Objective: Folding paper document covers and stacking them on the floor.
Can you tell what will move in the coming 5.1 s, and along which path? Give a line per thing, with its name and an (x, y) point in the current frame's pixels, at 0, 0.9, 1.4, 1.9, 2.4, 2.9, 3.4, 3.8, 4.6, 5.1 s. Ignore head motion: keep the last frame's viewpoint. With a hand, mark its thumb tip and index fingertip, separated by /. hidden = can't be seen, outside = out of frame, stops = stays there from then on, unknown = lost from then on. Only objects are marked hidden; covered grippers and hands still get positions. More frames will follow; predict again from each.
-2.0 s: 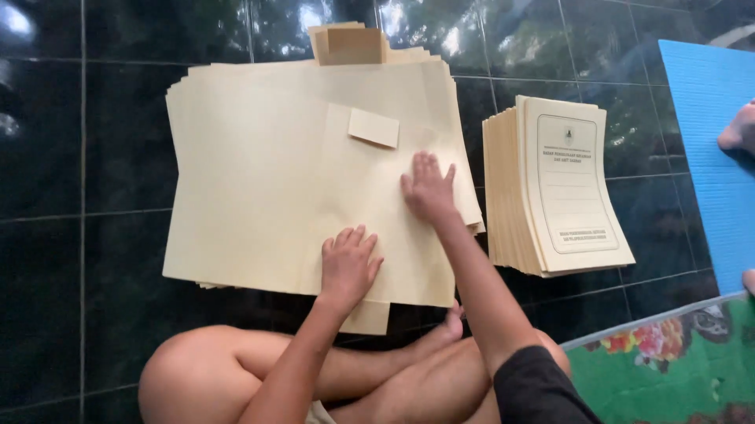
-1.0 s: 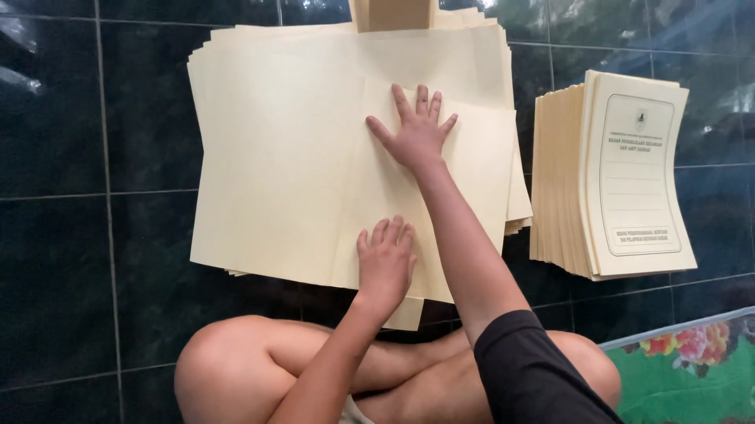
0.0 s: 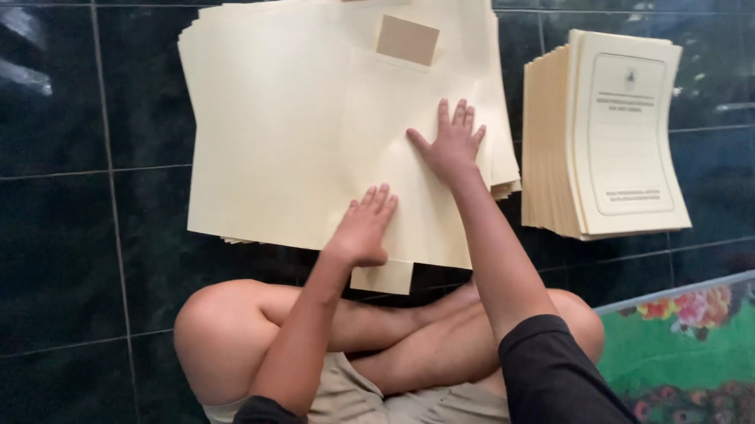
cream paper document cover: (340, 153) (331, 122) (332, 114) (314, 114) (313, 107) (306, 107) stops
cream paper document cover: (629, 132) (629, 132) (629, 132) (629, 132) (629, 132) (629, 132) (629, 132) (597, 167) (414, 162) (409, 163)
left hand: (375, 252)/(391, 198) (347, 251)/(369, 214) (379, 232)/(378, 221) (398, 239)/(380, 197) (450, 218)/(445, 205) (581, 216)/(564, 218) (587, 226)/(551, 222) (555, 224)/(535, 192) (378, 257)/(349, 210) (369, 266)/(358, 212)
right hand: (407, 130)/(444, 104) (420, 268)/(418, 209) (454, 218)/(445, 205) (440, 204)/(435, 187) (487, 184)/(498, 167) (667, 212)/(660, 207) (663, 200)/(648, 199) (652, 201)/(643, 199) (469, 209)/(481, 191) (470, 203)/(477, 199)

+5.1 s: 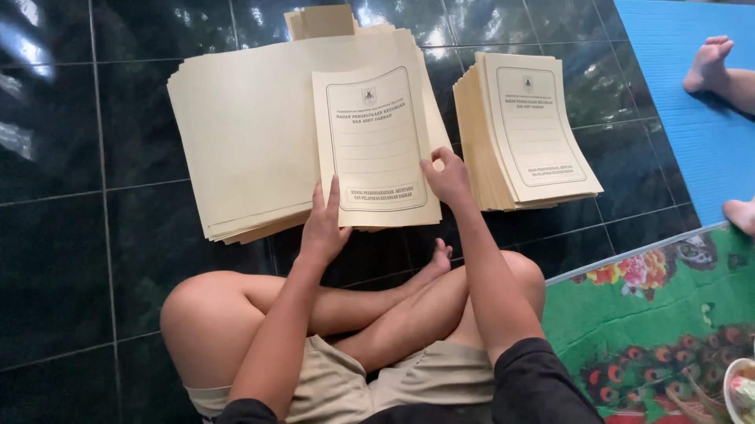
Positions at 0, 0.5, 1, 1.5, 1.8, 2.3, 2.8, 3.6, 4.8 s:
cream paper document cover: (374, 147) (361, 135) (319, 131) (313, 132) (311, 131) (309, 129) (307, 135) (297, 137) (302, 159)
left hand: (349, 223)/(334, 174) (315, 189)/(311, 182) (296, 194)/(326, 202) (353, 197)/(357, 210) (365, 219)/(355, 202) (361, 220)/(350, 201) (361, 214)/(344, 228) (381, 222)/(395, 204) (403, 236)/(420, 221)
right hand: (423, 164)/(430, 164) (387, 187)/(391, 172) (384, 231)/(382, 197) (374, 240)/(382, 219) (380, 229)/(379, 217) (406, 185)/(427, 165) (425, 188)/(435, 171) (411, 180)/(405, 166) (418, 147)/(434, 129)

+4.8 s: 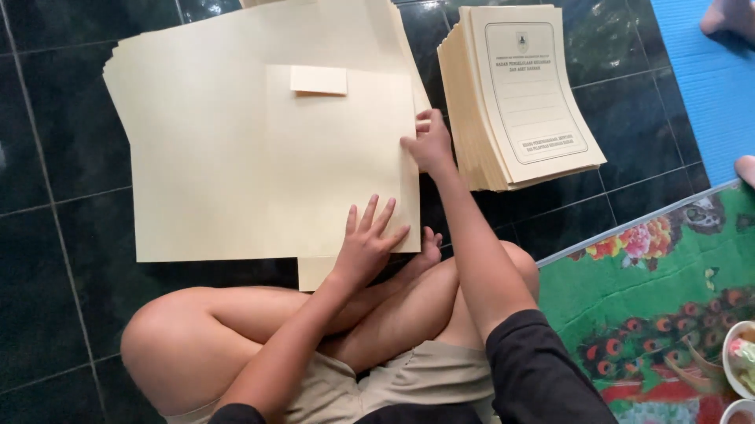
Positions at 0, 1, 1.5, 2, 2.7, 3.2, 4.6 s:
cream paper document cover: (274, 163) (304, 174) (304, 183) (287, 173) (277, 141) (281, 138) (249, 134)
left hand: (390, 244)/(407, 228) (347, 215)/(329, 184) (351, 215)/(331, 185) (348, 220)/(331, 190) (284, 248)/(301, 209) (321, 233)/(319, 207) (509, 164)/(498, 171)
right hand: (402, 141)/(420, 119) (315, 115)/(327, 73) (311, 108)/(304, 84) (338, 141)/(359, 110) (401, 210)/(408, 185) (415, 184)/(424, 177) (572, 142)/(562, 146)

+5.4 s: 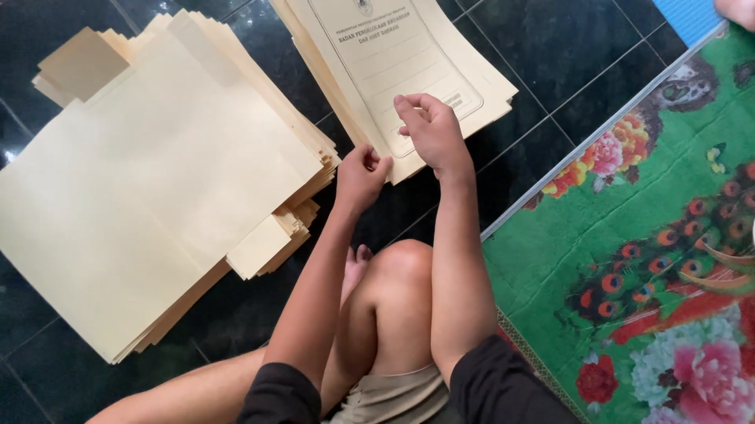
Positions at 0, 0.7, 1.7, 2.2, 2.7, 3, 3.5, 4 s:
cream paper document cover: (395, 65) (213, 130) (184, 192) (160, 204) (136, 214) (133, 230) (122, 224) (131, 216)
left hand: (388, 162)/(379, 165) (205, 277)/(168, 255) (213, 310)/(172, 283) (223, 320)/(170, 287) (96, 333)/(162, 297) (156, 304)/(218, 292) (161, 295)/(235, 291) (135, 308)/(217, 300)
right hand: (394, 100)/(396, 104) (298, 163)/(315, 126) (218, 217)/(224, 225) (170, 240)/(161, 241) (260, 227)/(274, 195) (266, 223)/(274, 196) (281, 214)/(280, 166) (289, 197)/(277, 176)

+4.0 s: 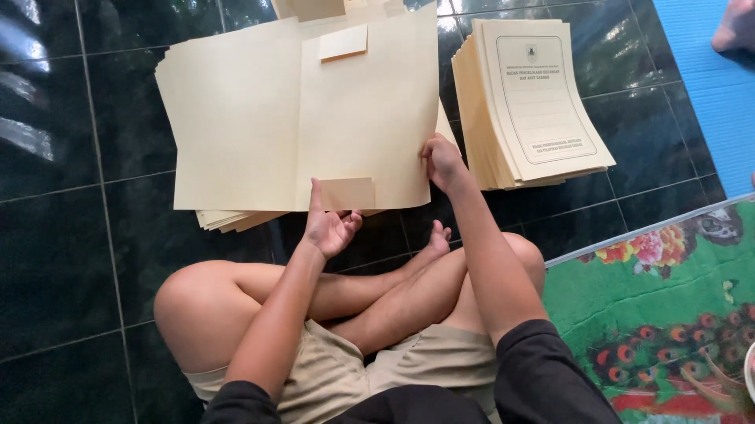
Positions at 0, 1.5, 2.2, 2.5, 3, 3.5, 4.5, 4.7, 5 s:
cream paper document cover: (302, 120) (306, 125) (293, 133) (306, 141) (299, 137) (292, 134) (287, 143) stops
left hand: (309, 174)/(353, 202) (360, 237)/(325, 250) (373, 209)/(393, 178) (384, 225)/(407, 198) (379, 213)/(398, 184) (367, 220)/(391, 185) (372, 201)/(358, 176) stops
right hand: (427, 156)/(421, 139) (435, 143)/(432, 131) (418, 157)/(406, 149) (434, 132)/(424, 130) (411, 132)/(409, 129) (405, 145)/(407, 131) (320, 133)/(334, 115) (310, 113)/(328, 98) (301, 100)/(319, 79)

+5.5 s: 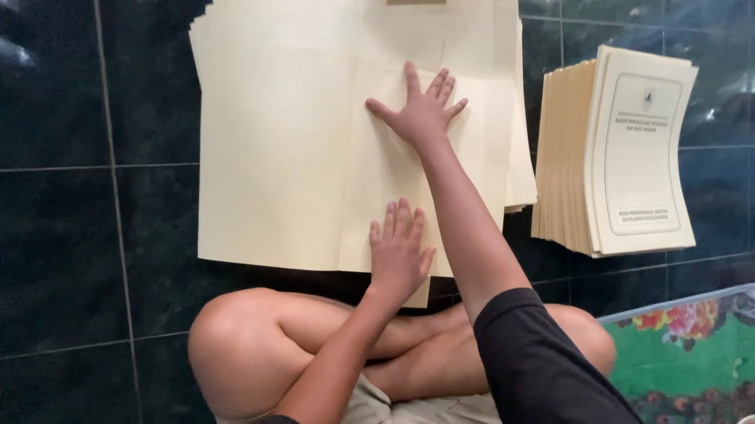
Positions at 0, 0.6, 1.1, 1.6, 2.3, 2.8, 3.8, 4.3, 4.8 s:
cream paper document cover: (354, 163) (337, 157) (337, 136) (349, 133) (355, 131) (340, 114) stops
cream paper document cover: (644, 151) (644, 151) (644, 151) (644, 151) (644, 151) (644, 151) (566, 165) (445, 153) (450, 153)
left hand: (430, 250)/(417, 210) (428, 255)/(415, 217) (334, 260)/(363, 223) (394, 263)/(399, 242) (423, 246)/(426, 232) (603, 260)/(605, 262) (522, 246)/(515, 224) (404, 272)/(369, 230) (417, 284)/(385, 237)
right hand: (367, 105)/(411, 64) (396, 165)/(445, 126) (429, 302)/(452, 221) (459, 255)/(462, 218) (484, 263)/(489, 220) (691, 265)/(689, 249) (650, 232)/(660, 216) (478, 227)/(514, 210) (493, 225)/(525, 200)

